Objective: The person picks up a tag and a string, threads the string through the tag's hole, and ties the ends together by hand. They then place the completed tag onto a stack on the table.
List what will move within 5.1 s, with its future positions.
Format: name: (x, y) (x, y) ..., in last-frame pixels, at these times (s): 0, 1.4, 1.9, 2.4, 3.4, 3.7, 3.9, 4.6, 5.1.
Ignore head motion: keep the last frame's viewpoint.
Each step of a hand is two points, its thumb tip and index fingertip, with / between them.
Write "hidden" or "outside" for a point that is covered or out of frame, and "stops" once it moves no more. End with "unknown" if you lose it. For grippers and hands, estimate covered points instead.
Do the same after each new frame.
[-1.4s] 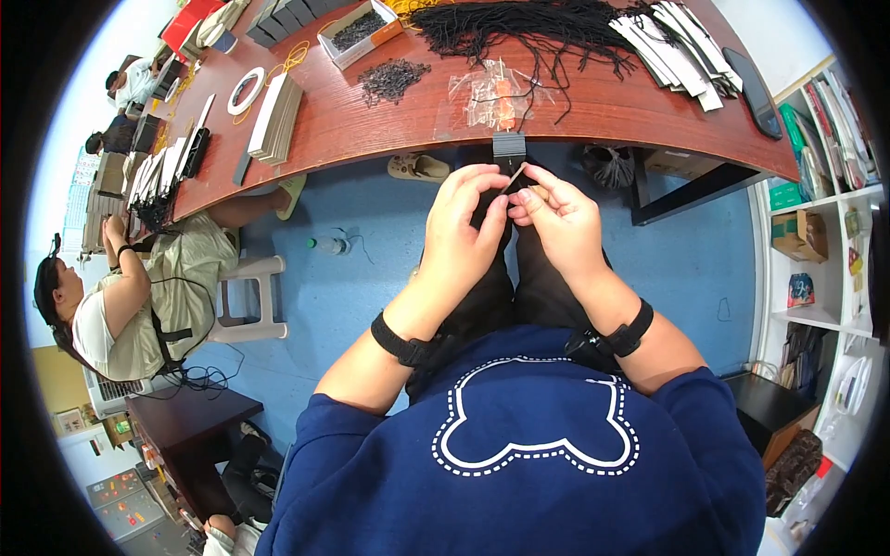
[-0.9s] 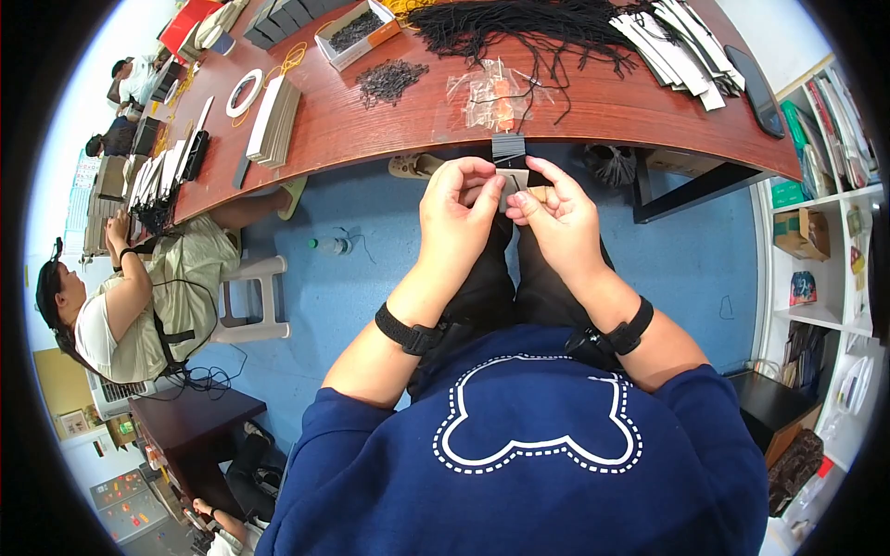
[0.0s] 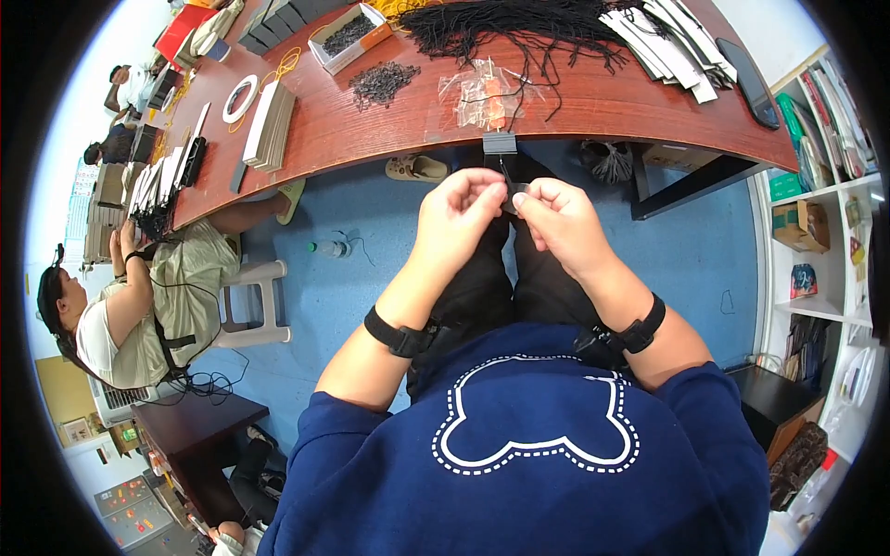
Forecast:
gray paper tag with black string: (515, 199) (536, 270) (660, 4) hidden hidden hidden hidden hidden hidden
gray paper tag: hidden hidden (242, 100) (358, 138) (498, 176) (509, 171) stops
black string: hidden hidden hidden hidden (523, 83) (552, 103) (559, 104) (645, 86) (636, 106)
left hand: (500, 191)/(503, 185) (482, 216)/(488, 226) (262, 104)/(242, 90) (369, 159)/(363, 148) (496, 177)/(488, 197) (484, 185)/(473, 185) (512, 208)/(520, 210) (580, 27)/(595, 41) (498, 14)/(509, 26)
right hand: (516, 196)/(521, 214) (516, 272)/(527, 275) outside (564, 154)/(558, 133) (557, 128)/(554, 108) (568, 136)/(572, 127) (575, 135)/(580, 124) (706, 137)/(704, 142) (746, 167)/(733, 178)

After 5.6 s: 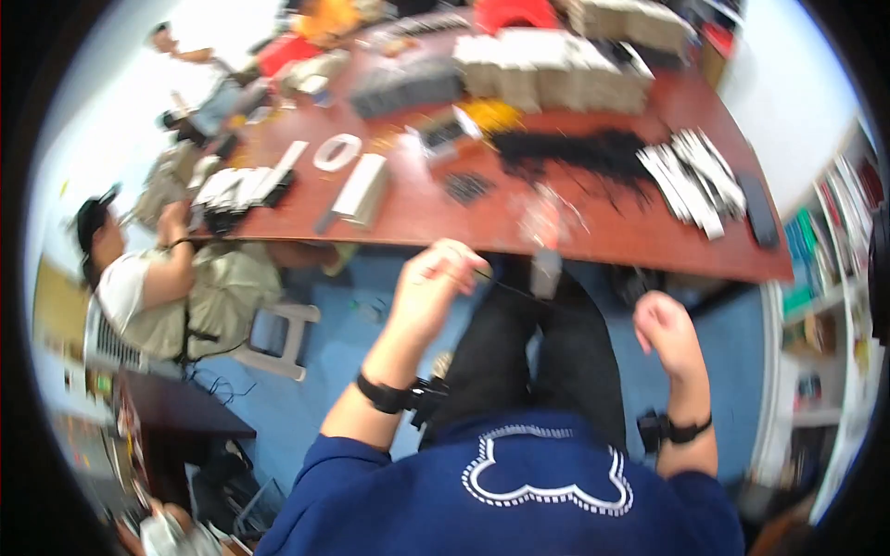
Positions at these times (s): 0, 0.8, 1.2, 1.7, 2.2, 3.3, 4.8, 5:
black string: (517, 291) (579, 308) (570, 310) (554, 295) (542, 304) (562, 283) (566, 294) (563, 304)
left hand: (471, 258)/(483, 264) (562, 313)/(568, 307) (562, 316)/(568, 305) (546, 300)/(547, 296) (535, 300)/(534, 297) (489, 219)/(490, 213) (557, 302)/(549, 298) (554, 298)/(552, 290)
right hand: (639, 316)/(642, 326) (588, 310)/(590, 308) (579, 306)/(587, 297) (557, 298)/(549, 305) (542, 308)/(539, 313) (564, 289)/(566, 292) (571, 298)/(572, 298) (570, 302)/(568, 297)

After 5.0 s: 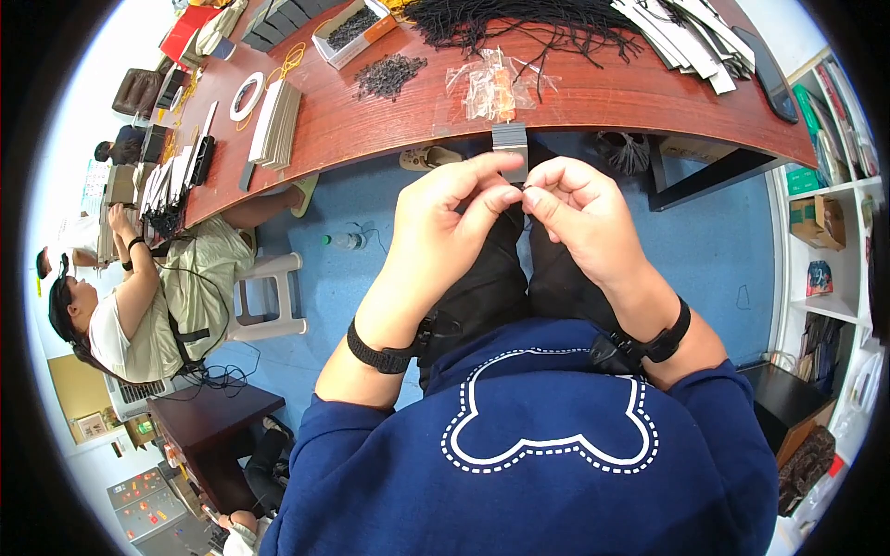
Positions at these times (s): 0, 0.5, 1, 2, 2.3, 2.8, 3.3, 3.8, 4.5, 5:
black string: (523, 195) (522, 195) (519, 227) (515, 228) (511, 234) (521, 228) (522, 222) (517, 227) (515, 223) (507, 222)
left hand: (507, 188)/(503, 177) (515, 192)/(518, 188) (507, 219)/(506, 219) (511, 243)/(506, 244) (506, 240)/(507, 236) (511, 239)/(511, 231) (509, 224)/(507, 219) (506, 228)/(505, 219) (508, 215)/(512, 206) (491, 220)/(493, 213)
right hand: (531, 191)/(528, 184) (528, 191)/(523, 192) (534, 216)/(539, 207) (524, 219)/(519, 215) (528, 237)/(528, 227) (535, 238)/(525, 217) (528, 222)/(533, 217) (526, 221)/(521, 221) (522, 227)/(514, 223) (535, 220)/(521, 223)

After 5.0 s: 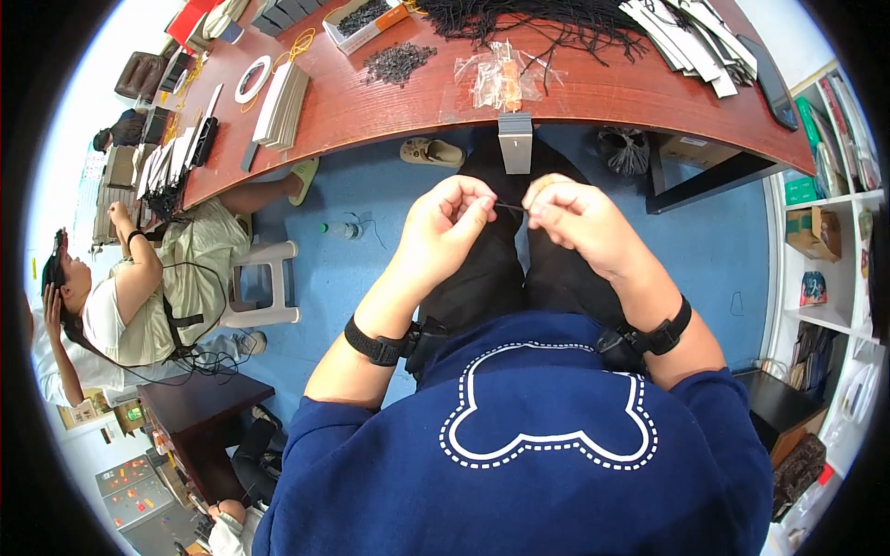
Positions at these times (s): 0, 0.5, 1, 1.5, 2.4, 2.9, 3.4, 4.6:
gray paper tag: (516, 153) (516, 153) (516, 153) (515, 161) (523, 186) (530, 233) (535, 276) outside
black string: (510, 207) (523, 160) (519, 150) (521, 152) hidden hidden hidden hidden
left hand: (494, 205)/(496, 199) (515, 210)/(516, 215) (505, 207)/(504, 198) (504, 181)/(497, 143) (518, 162)/(521, 171) (519, 227)/(529, 218) (524, 255)/(524, 240) (274, 98)/(257, 91)
right hand: (538, 205)/(523, 209) (529, 163)/(536, 151) (520, 157)/(543, 149) (531, 168)/(533, 142) (530, 185)/(537, 202) (519, 223)/(525, 226) (518, 245)/(518, 258) (673, 2)/outside

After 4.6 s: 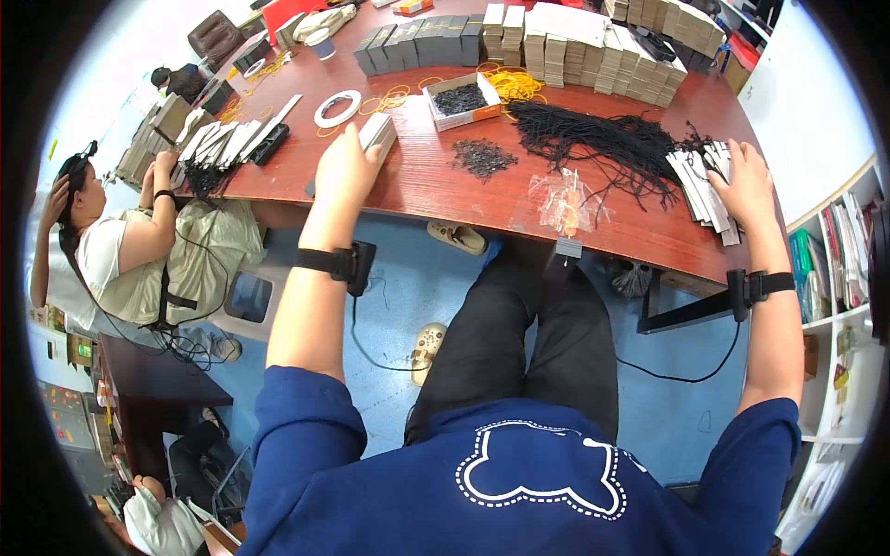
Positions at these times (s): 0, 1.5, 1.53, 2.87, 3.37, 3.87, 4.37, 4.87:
gray paper tag: (373, 131) (555, 280) (555, 281) (558, 268) stops
black string: hidden hidden hidden hidden (587, 194) (634, 235) (623, 243) (533, 291)
left hand: (373, 144)/(358, 129) (549, 285)/(551, 287) (549, 286)/(551, 289) unknown
right hand: (718, 169)/(730, 146) (560, 275)/(563, 280) (560, 276)/(564, 281) unknown

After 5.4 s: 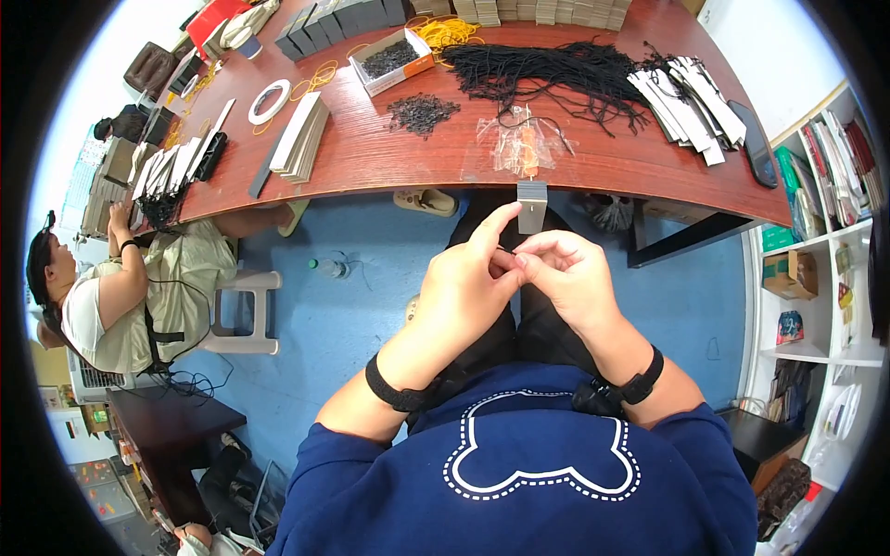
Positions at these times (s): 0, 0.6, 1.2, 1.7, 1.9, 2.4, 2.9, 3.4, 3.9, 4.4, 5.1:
black string: (509, 253) (523, 247) (523, 257) (525, 242) (521, 251) (524, 238) (526, 239) (523, 250) (532, 232) stops
left hand: (524, 274)/(510, 206) (519, 253)/(522, 243) (519, 258)/(522, 254) (415, 165)/(420, 146) (374, 122)/(370, 113) (384, 120)/(381, 115) (386, 132)/(389, 123) (513, 248)/(513, 240) (380, 128)/(374, 122) (519, 230)/(499, 224) (522, 231)/(498, 244)
right hand: (522, 260)/(520, 246) (537, 252)/(546, 238) (529, 263)/(532, 252) (535, 244)/(530, 257) (530, 249)/(526, 261) (532, 234)/(526, 249) (534, 236)/(527, 248) (529, 248)/(523, 255) (541, 239)/(542, 237) (543, 236)/(546, 239) (541, 236)/(548, 242)

